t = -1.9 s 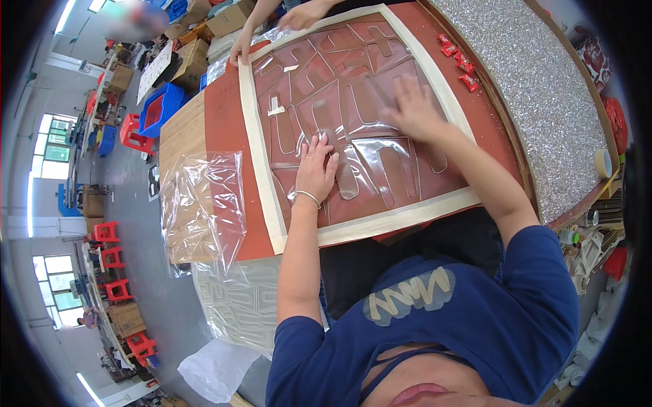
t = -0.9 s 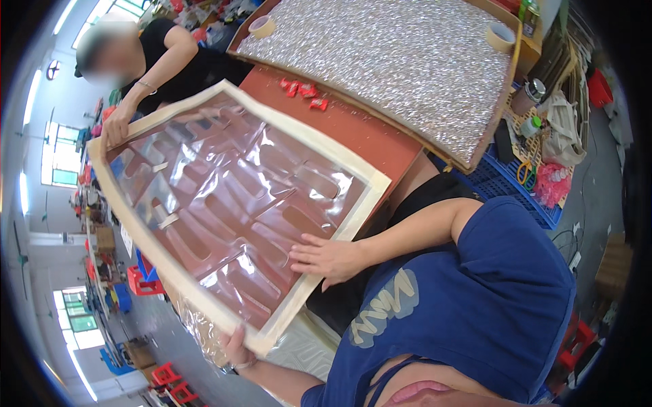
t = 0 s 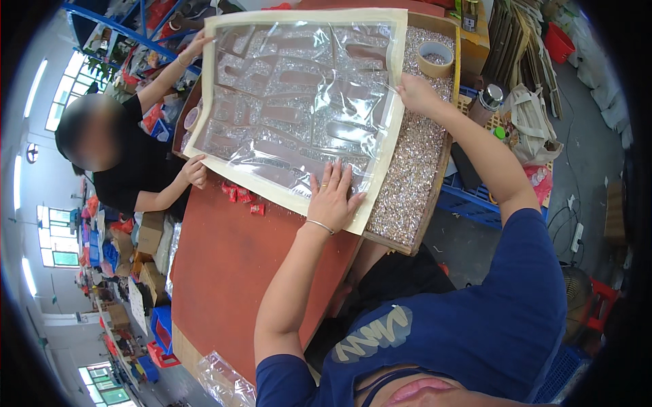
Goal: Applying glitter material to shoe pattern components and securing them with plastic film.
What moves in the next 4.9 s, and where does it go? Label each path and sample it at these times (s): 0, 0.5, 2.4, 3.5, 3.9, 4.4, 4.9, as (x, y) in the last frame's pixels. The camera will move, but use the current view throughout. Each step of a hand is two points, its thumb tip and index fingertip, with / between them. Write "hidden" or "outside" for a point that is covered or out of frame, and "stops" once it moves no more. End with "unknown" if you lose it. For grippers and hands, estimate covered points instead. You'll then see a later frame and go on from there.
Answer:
roll of beige masking tape: (435, 58) (435, 54) (312, 68) (300, 117) (281, 129) (268, 143) (273, 127)
left hand: (363, 195)/(346, 166) (379, 174)/(358, 147) (372, 194)/(343, 153) (373, 194)/(347, 148) (370, 194)/(350, 150) stops
right hand: (395, 86)/(400, 86) (418, 58)/(430, 34) (314, 67)/(310, 53) (315, 128)/(293, 115) (301, 140)/(272, 126) (285, 157)/(266, 150) (288, 138)/(271, 132)

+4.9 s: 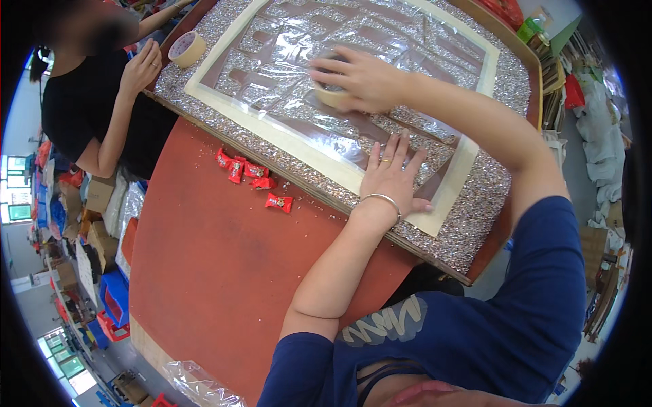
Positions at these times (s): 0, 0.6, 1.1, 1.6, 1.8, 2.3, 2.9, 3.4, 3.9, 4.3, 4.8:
roll of beige masking tape: (335, 84) (374, 91) (369, 93) (378, 121) (391, 145) (285, 81) (264, 88) (342, 75) (419, 103) (436, 124) (437, 39)
left hand: (429, 207)/(422, 147) (421, 195)/(371, 138) (415, 190)/(365, 131) (350, 153)/(334, 126) (347, 152)/(327, 127) (390, 176)/(370, 152) (401, 181)/(366, 152) (415, 186)/(369, 146) (414, 184)/(364, 143) (415, 188)/(363, 140) (421, 190)/(425, 157)
right hand: (342, 105)/(320, 89) (375, 117)/(361, 82) (367, 118)/(353, 84) (378, 144)/(359, 107) (400, 172)/(372, 142) (293, 104)/(271, 83) (269, 109)/(251, 87) (336, 93)/(326, 74) (420, 122)/(404, 104) (430, 147)/(420, 120) (414, 55)/(413, 26)

